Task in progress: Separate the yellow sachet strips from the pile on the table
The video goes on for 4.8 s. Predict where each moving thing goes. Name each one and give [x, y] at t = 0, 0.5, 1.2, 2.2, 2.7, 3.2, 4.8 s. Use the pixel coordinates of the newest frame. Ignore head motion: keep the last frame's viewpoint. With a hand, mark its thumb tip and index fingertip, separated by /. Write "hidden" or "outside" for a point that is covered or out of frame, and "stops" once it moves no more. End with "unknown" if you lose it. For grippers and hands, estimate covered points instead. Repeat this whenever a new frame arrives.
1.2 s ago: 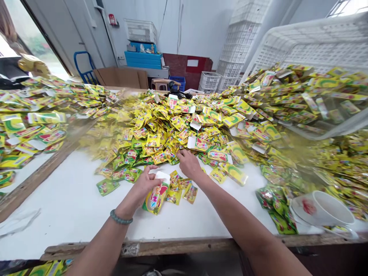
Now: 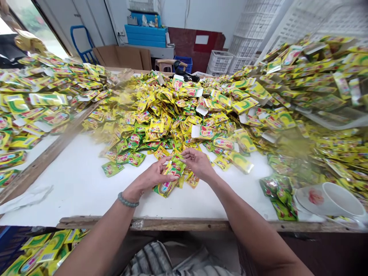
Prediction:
yellow watermelon-print carton: [168, 182] [166, 177] [172, 185] [175, 165] [170, 167] [172, 169] hidden
yellow watermelon-print carton: [204, 133] [204, 133] [204, 133] [204, 133] [204, 133] [204, 133] [200, 144]
small yellow sachet: [193, 179] [193, 178] [179, 166] hidden hidden hidden hidden
left hand: [178, 176]/[176, 160] [174, 166]/[168, 158] [182, 175]/[183, 165] [176, 159]/[172, 146] [171, 153]/[170, 152] [173, 156]/[168, 152] [106, 197]/[110, 187]
right hand: [180, 161]/[179, 158] [191, 177]/[198, 172] [181, 167]/[183, 168] [178, 157]/[182, 154] [176, 156]/[174, 158] [175, 158]/[174, 157] [202, 146]/[198, 139]

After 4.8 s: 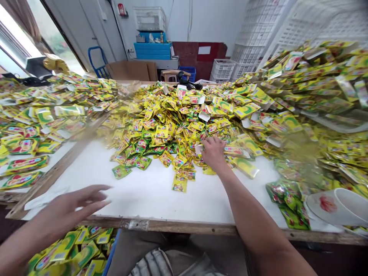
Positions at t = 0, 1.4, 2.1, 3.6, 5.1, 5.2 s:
yellow watermelon-print carton: [202, 149] [135, 202] [127, 201] [135, 198] [165, 188] [164, 187]
small yellow sachet: hidden [145, 174] [151, 171] [161, 181] [176, 171] [175, 171]
left hand: [116, 197]/[119, 189] [144, 185]/[148, 178] [138, 183]/[135, 181] [144, 186]/[141, 179] [174, 181]/[173, 173] [174, 179]/[173, 172]
right hand: [205, 150]/[201, 144] [144, 175]/[139, 173] [150, 171]/[146, 169] [160, 184]/[161, 175] [177, 171]/[172, 166] [176, 170]/[173, 162]

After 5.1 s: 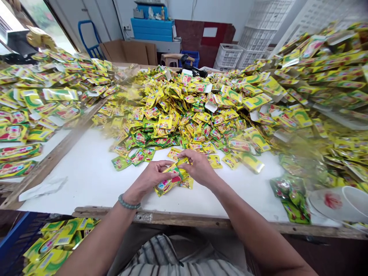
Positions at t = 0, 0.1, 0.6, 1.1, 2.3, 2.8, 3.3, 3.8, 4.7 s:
yellow watermelon-print carton: [168, 182] [168, 181] [167, 177] [166, 175] stops
small yellow sachet: [180, 165] [179, 164] [177, 159] [177, 157] [175, 160] hidden hidden hidden hidden
left hand: [178, 175]/[177, 166] [178, 173]/[176, 165] [176, 170]/[174, 160] [173, 165]/[173, 157] [174, 167]/[173, 158] [171, 162]/[171, 155] [177, 170]/[176, 160] [177, 166]/[172, 159] [173, 163]/[163, 154]
right hand: [180, 164]/[176, 159] [180, 163]/[177, 155] [179, 161]/[182, 156] [179, 159]/[184, 157] [176, 165]/[177, 172] [175, 159]/[176, 159] [176, 159]/[175, 163] [174, 159]/[173, 161] [173, 160]/[173, 162]

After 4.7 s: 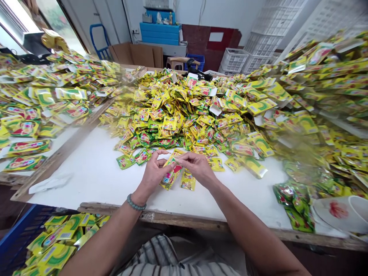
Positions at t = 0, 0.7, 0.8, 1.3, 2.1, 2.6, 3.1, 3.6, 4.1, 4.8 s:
small green sachet: [142, 156] [142, 156] [142, 156] [142, 156] [142, 156] [167, 165] [177, 165] stops
small yellow sachet: hidden hidden hidden hidden [178, 158] [180, 163] [186, 156] [193, 151] hidden hidden
left hand: [177, 163]/[167, 154] [174, 160]/[170, 153] [172, 158]/[169, 152] [173, 159]/[174, 155] [140, 165]/[144, 154] [175, 159]/[172, 160] [189, 158]/[184, 155] [211, 92]/[208, 82] [228, 114]/[236, 102] [199, 138]/[195, 130]
right hand: [177, 161]/[176, 163] [181, 163]/[175, 158] [179, 164]/[173, 157] [175, 166]/[170, 162] [183, 161]/[177, 159] [182, 163]/[183, 162] [187, 156]/[191, 158] [194, 151]/[196, 154] [185, 160]/[187, 154] [218, 138]/[215, 137]

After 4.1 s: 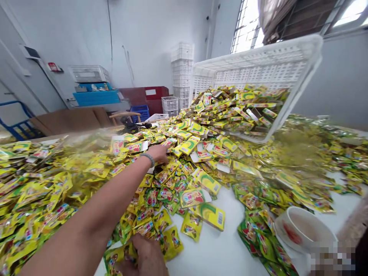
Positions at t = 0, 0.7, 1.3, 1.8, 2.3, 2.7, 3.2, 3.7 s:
yellow watermelon-print carton: hidden [113, 221] [90, 261] outside outside outside outside outside
yellow watermelon-print carton: hidden [144, 216] [145, 223] stops
left hand: [167, 163]/[171, 148] [122, 234]/[120, 217] outside/[87, 260] outside/[113, 275] outside/[122, 269] outside/[115, 260] outside/[95, 258] outside/[104, 257]
right hand: [121, 271]/[126, 253] [141, 228]/[145, 218] [120, 258]/[132, 244] [128, 252]/[131, 235] [123, 264]/[125, 247] [122, 259]/[118, 257] [109, 270]/[116, 254] [110, 275]/[112, 259]

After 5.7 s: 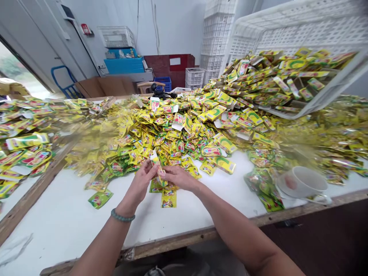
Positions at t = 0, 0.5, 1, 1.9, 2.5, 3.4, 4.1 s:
yellow watermelon-print carton: [159, 172] [152, 175] [157, 184] [160, 201] [163, 197] [163, 192] [167, 192]
small yellow sachet: hidden [175, 154] [179, 161] [177, 189] [174, 185] hidden hidden
small green sachet: hidden hidden hidden hidden hidden [177, 173] [176, 181]
left hand: [161, 164]/[159, 161] [158, 166]/[154, 162] [165, 178]/[165, 168] [171, 193]/[175, 183] [172, 191]/[175, 182] [172, 181]/[172, 173] [175, 184]/[176, 177]
right hand: [158, 176]/[156, 178] [173, 157]/[174, 147] [180, 160]/[183, 162] [180, 190]/[183, 189] [177, 184]/[179, 185] [175, 171]/[175, 168] [174, 177]/[171, 176]

